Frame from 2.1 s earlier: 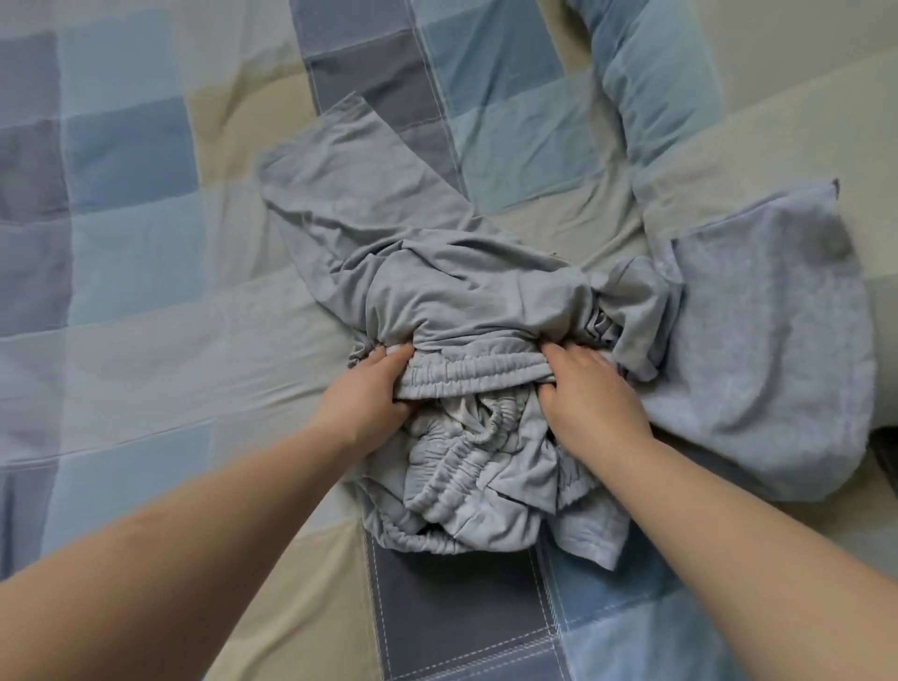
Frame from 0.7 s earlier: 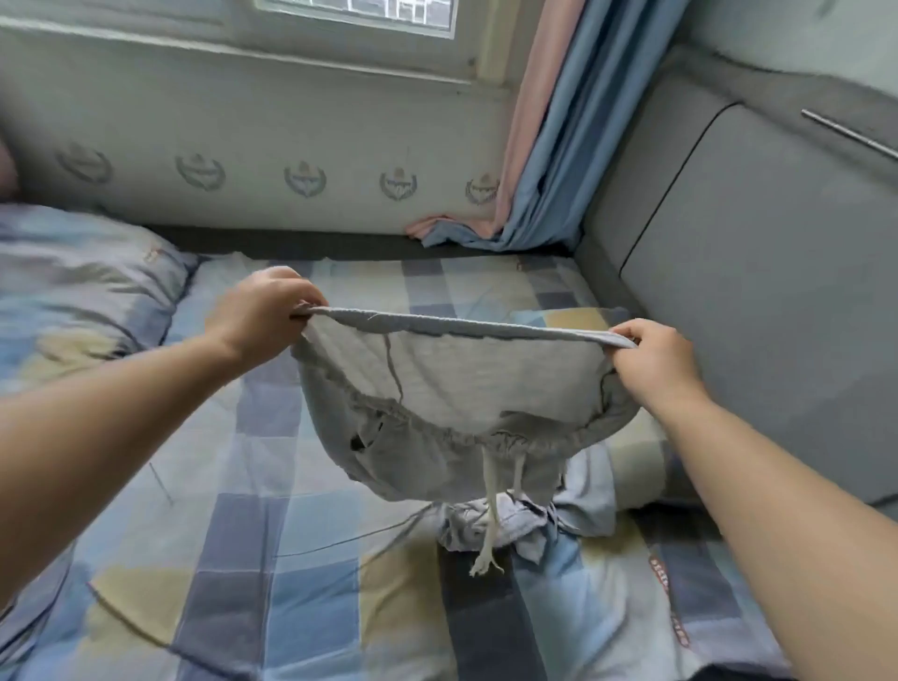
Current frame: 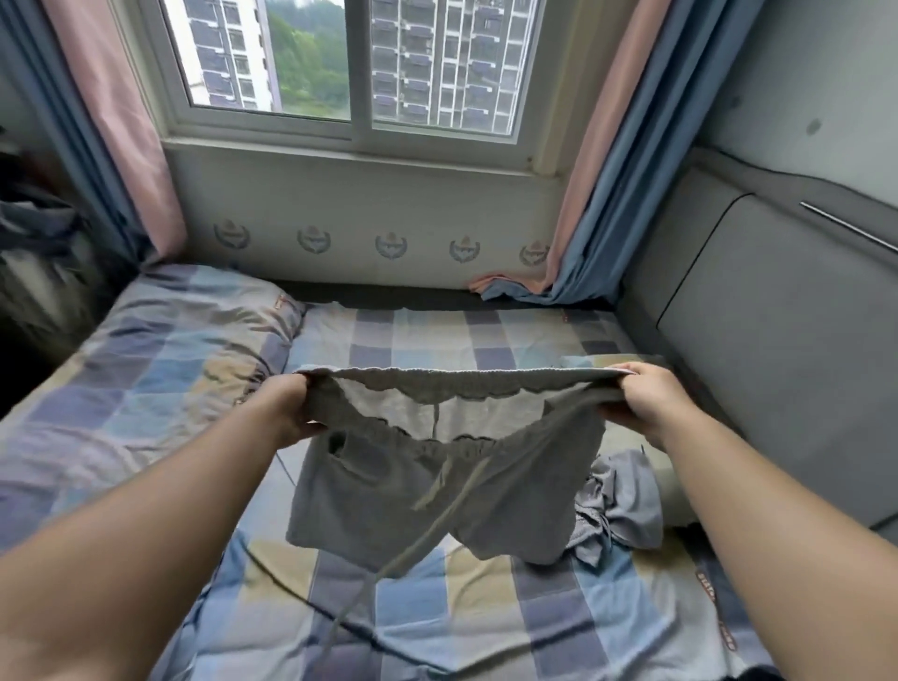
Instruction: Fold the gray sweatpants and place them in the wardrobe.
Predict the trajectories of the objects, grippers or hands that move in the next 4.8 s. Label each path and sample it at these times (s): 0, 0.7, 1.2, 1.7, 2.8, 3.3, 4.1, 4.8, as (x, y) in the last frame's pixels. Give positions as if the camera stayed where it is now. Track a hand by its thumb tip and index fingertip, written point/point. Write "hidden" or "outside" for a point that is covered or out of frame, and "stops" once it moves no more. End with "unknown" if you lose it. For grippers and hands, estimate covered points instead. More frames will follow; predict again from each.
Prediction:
gray sweat shorts with white drawstring: (442, 470) outside outside (363, 659) (351, 555) (363, 551) (399, 565) (422, 556)
left hand: (313, 386)/(334, 376) (110, 565)/(162, 528) (101, 650)/(93, 647) (210, 569)/(220, 563) (267, 529)/(266, 522) (265, 614)/(276, 573) (436, 597)/(434, 565) (430, 651)/(429, 633)
right hand: (621, 385)/(593, 372) (669, 569)/(672, 591) (713, 592)/(690, 604) (533, 538)/(522, 524) (346, 492)/(346, 492) (246, 547)/(264, 525) (405, 495)/(408, 472) (486, 603)/(492, 592)

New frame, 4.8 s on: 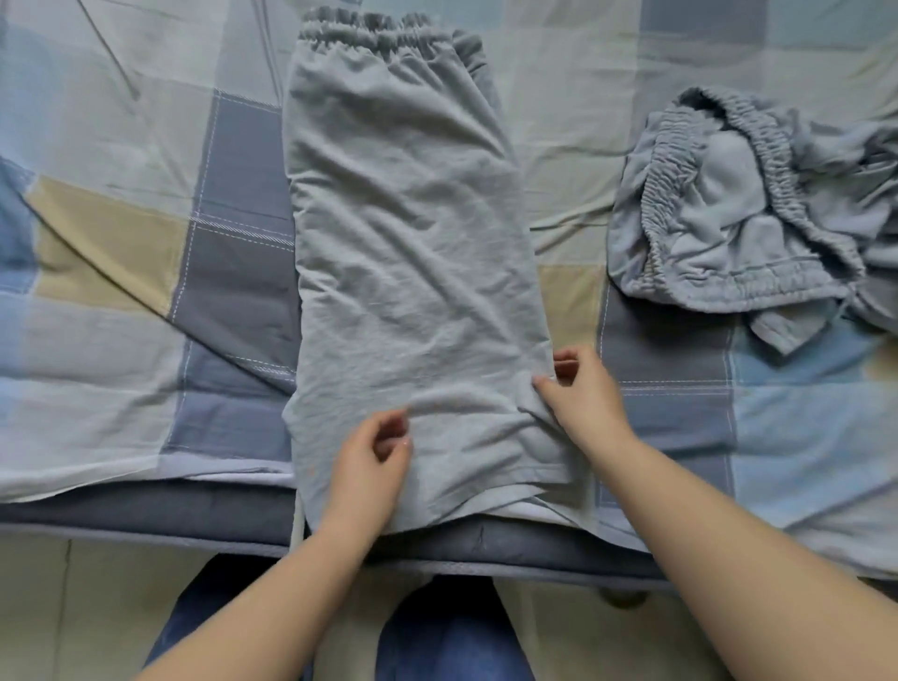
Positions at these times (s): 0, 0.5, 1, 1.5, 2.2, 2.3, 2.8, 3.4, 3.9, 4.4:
gray sweat shorts with white drawstring: (414, 274) (421, 285) (425, 308) (404, 250) (404, 154) (404, 154) (404, 161) (384, 371) (384, 410) (375, 391)
left hand: (406, 439)/(409, 414) (323, 491)/(305, 495) (334, 534)/(328, 557) (234, 288)/(242, 292) (248, 176)/(245, 178) (292, 234)/(290, 236) (308, 263)/(311, 268) (264, 475)/(265, 485) (269, 338)/(264, 320) (308, 239)/(305, 243)
right hand: (531, 377)/(548, 358) (560, 429)/(569, 449) (563, 483)/(591, 510) (576, 249)/(571, 243) (548, 185)/(556, 183) (534, 246)/(539, 242) (530, 242)/(531, 240) (496, 472)/(496, 473) (474, 351)/(482, 317) (469, 261)/(470, 271)

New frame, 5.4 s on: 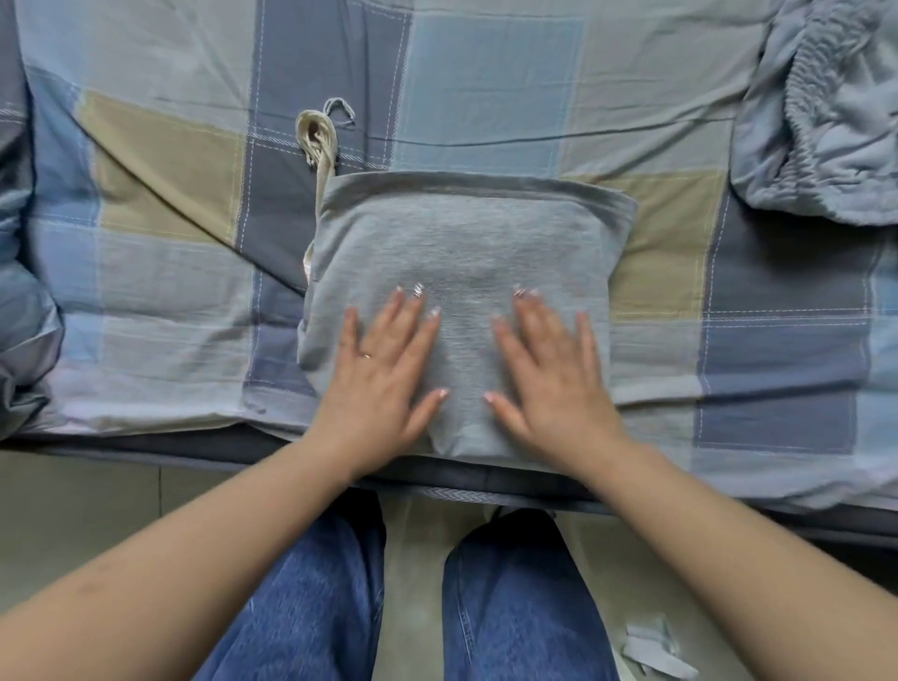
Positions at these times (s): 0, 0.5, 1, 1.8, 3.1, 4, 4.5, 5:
left hand: (445, 387)/(429, 310) (354, 392)/(329, 329) (404, 320)/(368, 278) unknown
right hand: (487, 390)/(504, 315) (584, 407)/(594, 352) (533, 328)/(549, 294) unknown

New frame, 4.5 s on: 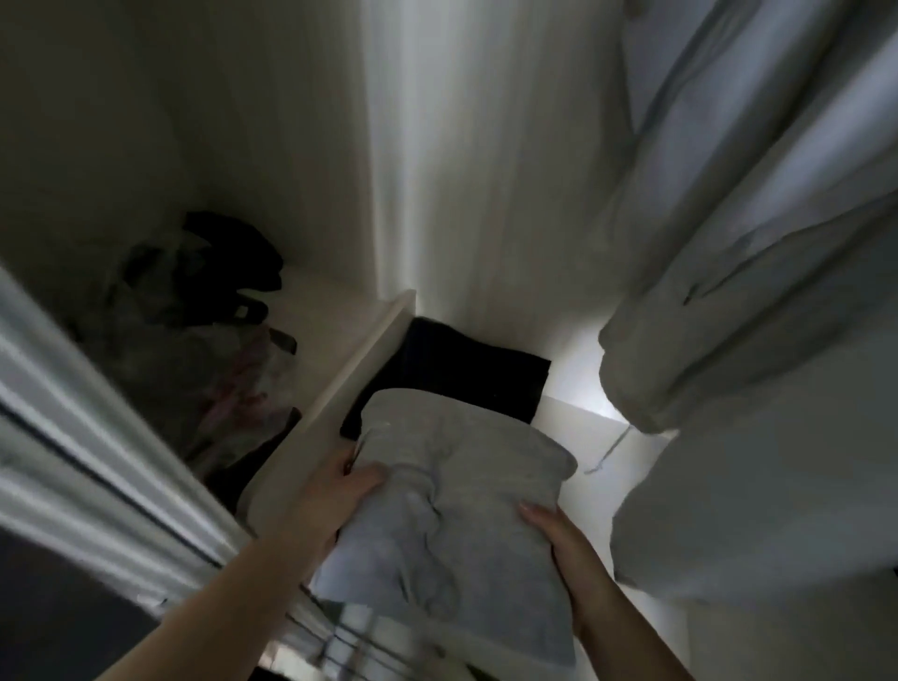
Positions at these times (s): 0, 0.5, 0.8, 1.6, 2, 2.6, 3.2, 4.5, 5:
gray sweat shorts with white drawstring: (452, 520) (482, 358) (460, 390) (457, 402) (466, 398) (466, 398) hidden hidden hidden
left hand: (390, 459)/(382, 447) (425, 316)/(423, 299) (412, 357)/(407, 339) (405, 396)/(383, 384) (397, 391)/(399, 384) (137, 611)/(147, 578) unknown
right hand: (514, 506)/(498, 489) (540, 355)/(524, 355) (508, 389)/(510, 377) (496, 441)/(506, 427) (480, 417)/(484, 399) (274, 565)/(258, 556) unknown

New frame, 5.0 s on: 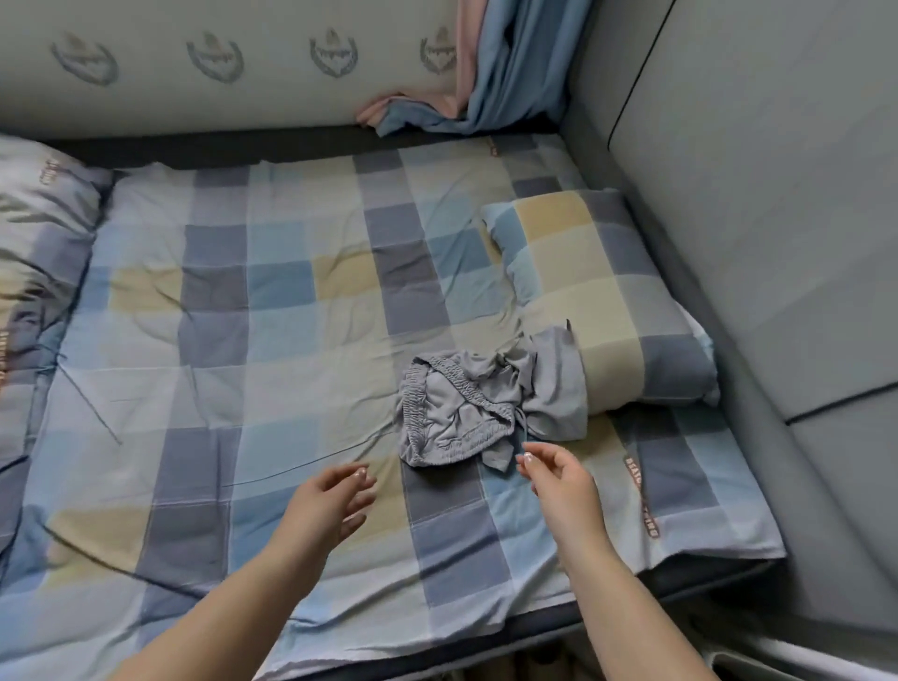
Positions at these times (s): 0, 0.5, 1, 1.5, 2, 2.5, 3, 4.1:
gray sweat shorts with gray drawstring: (491, 400) (491, 400) (496, 403) (428, 414) (258, 370) outside outside outside
left hand: (361, 471)/(369, 468) (395, 456)/(399, 452) (428, 455)/(427, 446) (291, 430)/(298, 439) outside/(24, 239) unknown
right hand: (523, 453)/(520, 445) (478, 429)/(477, 414) (478, 409)/(475, 384) (499, 407)/(491, 406) (436, 292)/(415, 265) outside (68, 67)/(20, 76) outside

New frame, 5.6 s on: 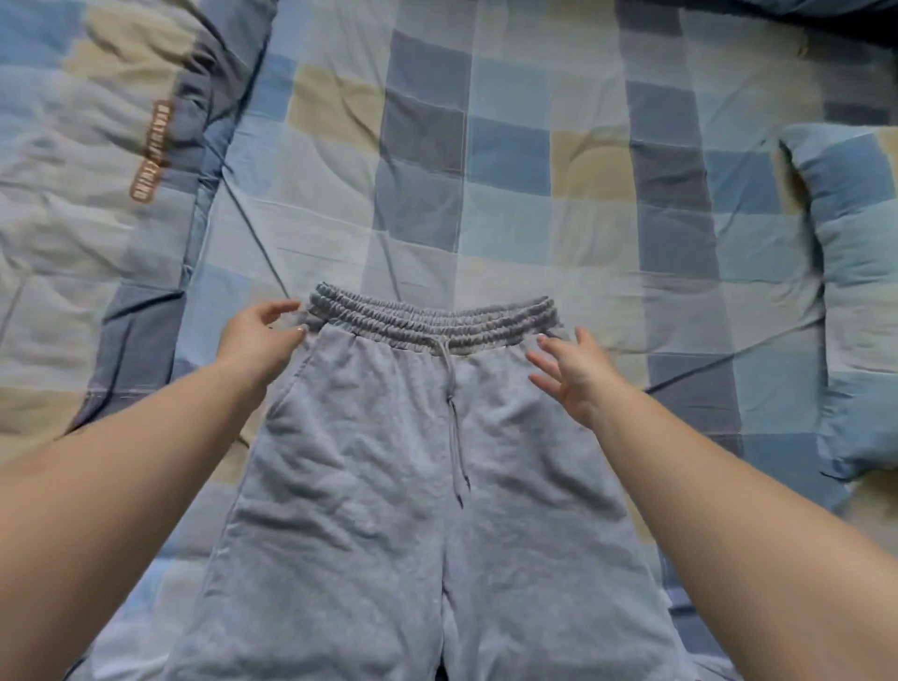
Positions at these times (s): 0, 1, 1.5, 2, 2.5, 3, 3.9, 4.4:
gray sweat shorts with gray drawstring: (442, 498) (444, 478) (472, 500) (531, 494) (520, 477) (515, 465) (509, 476) (539, 454)
left hand: (306, 324)/(297, 299) (269, 582)/(299, 541) (447, 623)/(454, 537) (668, 586)/(659, 512) (574, 615)/(571, 590) outside outside (459, 597)/(457, 586)
right hand: (537, 342)/(574, 326) (238, 446)/(271, 398) (393, 381)/(379, 343) (581, 363)/(577, 323) (619, 495)/(618, 468) (655, 600)/(651, 598) (657, 665)/outside (682, 533)/(676, 521)

